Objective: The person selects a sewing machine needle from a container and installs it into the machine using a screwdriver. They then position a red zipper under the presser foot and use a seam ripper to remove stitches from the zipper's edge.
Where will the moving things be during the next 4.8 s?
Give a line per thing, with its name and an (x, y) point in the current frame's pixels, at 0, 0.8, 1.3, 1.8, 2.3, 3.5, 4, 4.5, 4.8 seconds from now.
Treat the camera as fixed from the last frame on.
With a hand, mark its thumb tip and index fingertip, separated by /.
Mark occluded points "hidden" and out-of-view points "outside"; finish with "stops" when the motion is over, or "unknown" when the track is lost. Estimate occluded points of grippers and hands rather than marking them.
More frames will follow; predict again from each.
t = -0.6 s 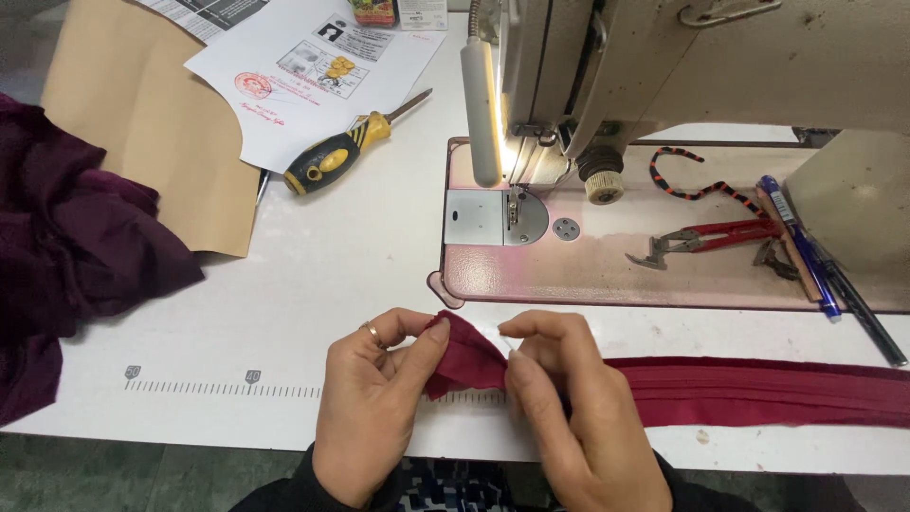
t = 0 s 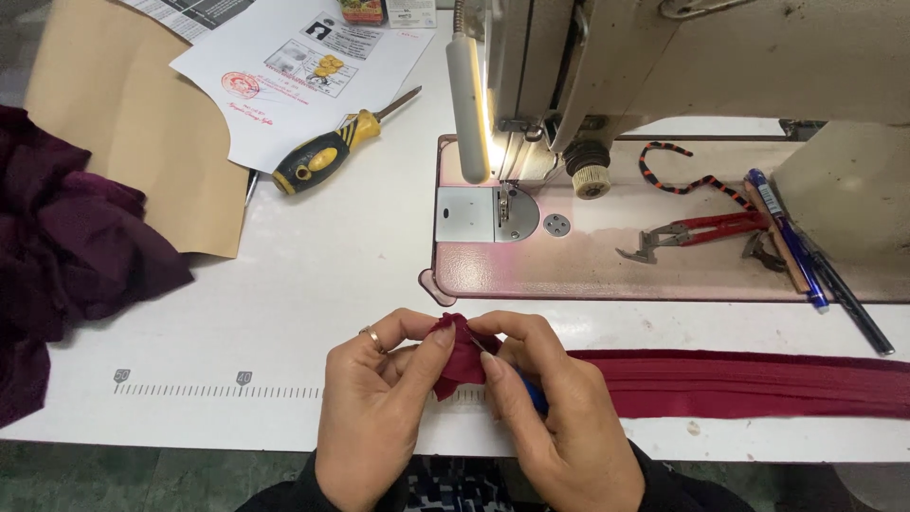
dark red zipper fabric strip: (690, 384) (716, 386) (736, 387) (742, 388) (736, 387) (735, 373) (751, 371) (771, 374) (766, 372)
blue seam ripper: (529, 388) (580, 375) (596, 351) (615, 406) (602, 402) hidden hidden (606, 381) (611, 378)
left hand: (450, 334)/(455, 344) (454, 330)/(459, 334) (465, 330)/(466, 332) (470, 322)/(470, 324) (470, 324)/(461, 323) (494, 348)/(492, 347) (512, 354)/(511, 353) (528, 354)/(533, 344) (524, 350)/(527, 346)
right hand: (488, 363)/(470, 329) (520, 366)/(514, 335) (546, 340)/(541, 352) (557, 369)/(530, 329) (549, 364)/(530, 330) (554, 337)/(530, 329) (576, 322)/(548, 326) (533, 371)/(551, 374) (552, 366)/(562, 384)

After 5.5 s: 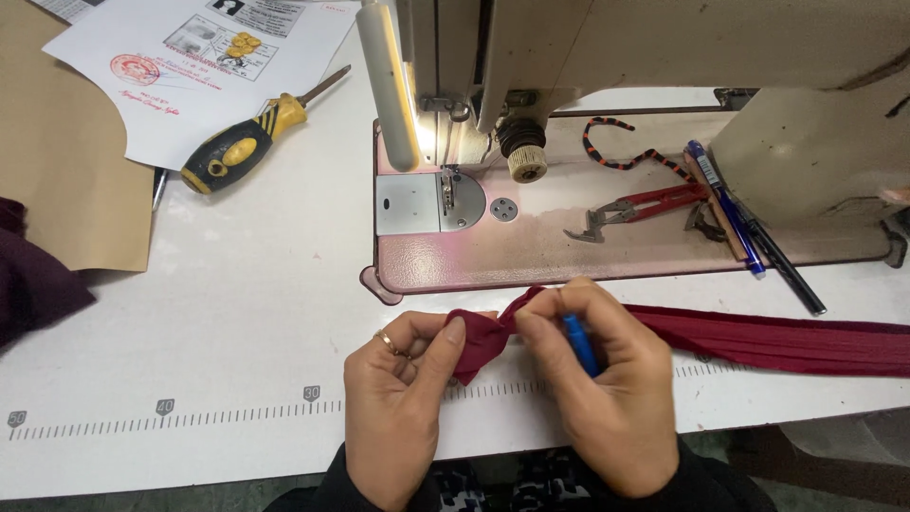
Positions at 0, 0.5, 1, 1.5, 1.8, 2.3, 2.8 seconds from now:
dark red zipper fabric strip: (704, 334) (702, 332) (701, 335) (705, 337) (708, 339) (702, 342) (650, 347)
blue seam ripper: (577, 340) (547, 357) (545, 350) (574, 353) (556, 375) outside outside
left hand: (462, 330)/(475, 330) (465, 330)/(477, 316) (464, 334)/(489, 312) (451, 317)/(467, 327) (462, 317)/(474, 334) (429, 315)/(453, 317) (400, 357)/(397, 295)
right hand: (523, 319)/(528, 331) (496, 335)/(487, 348) (476, 347)/(491, 353) (515, 342)/(527, 355) (518, 354)/(518, 361) (840, 384)/(839, 392) outside

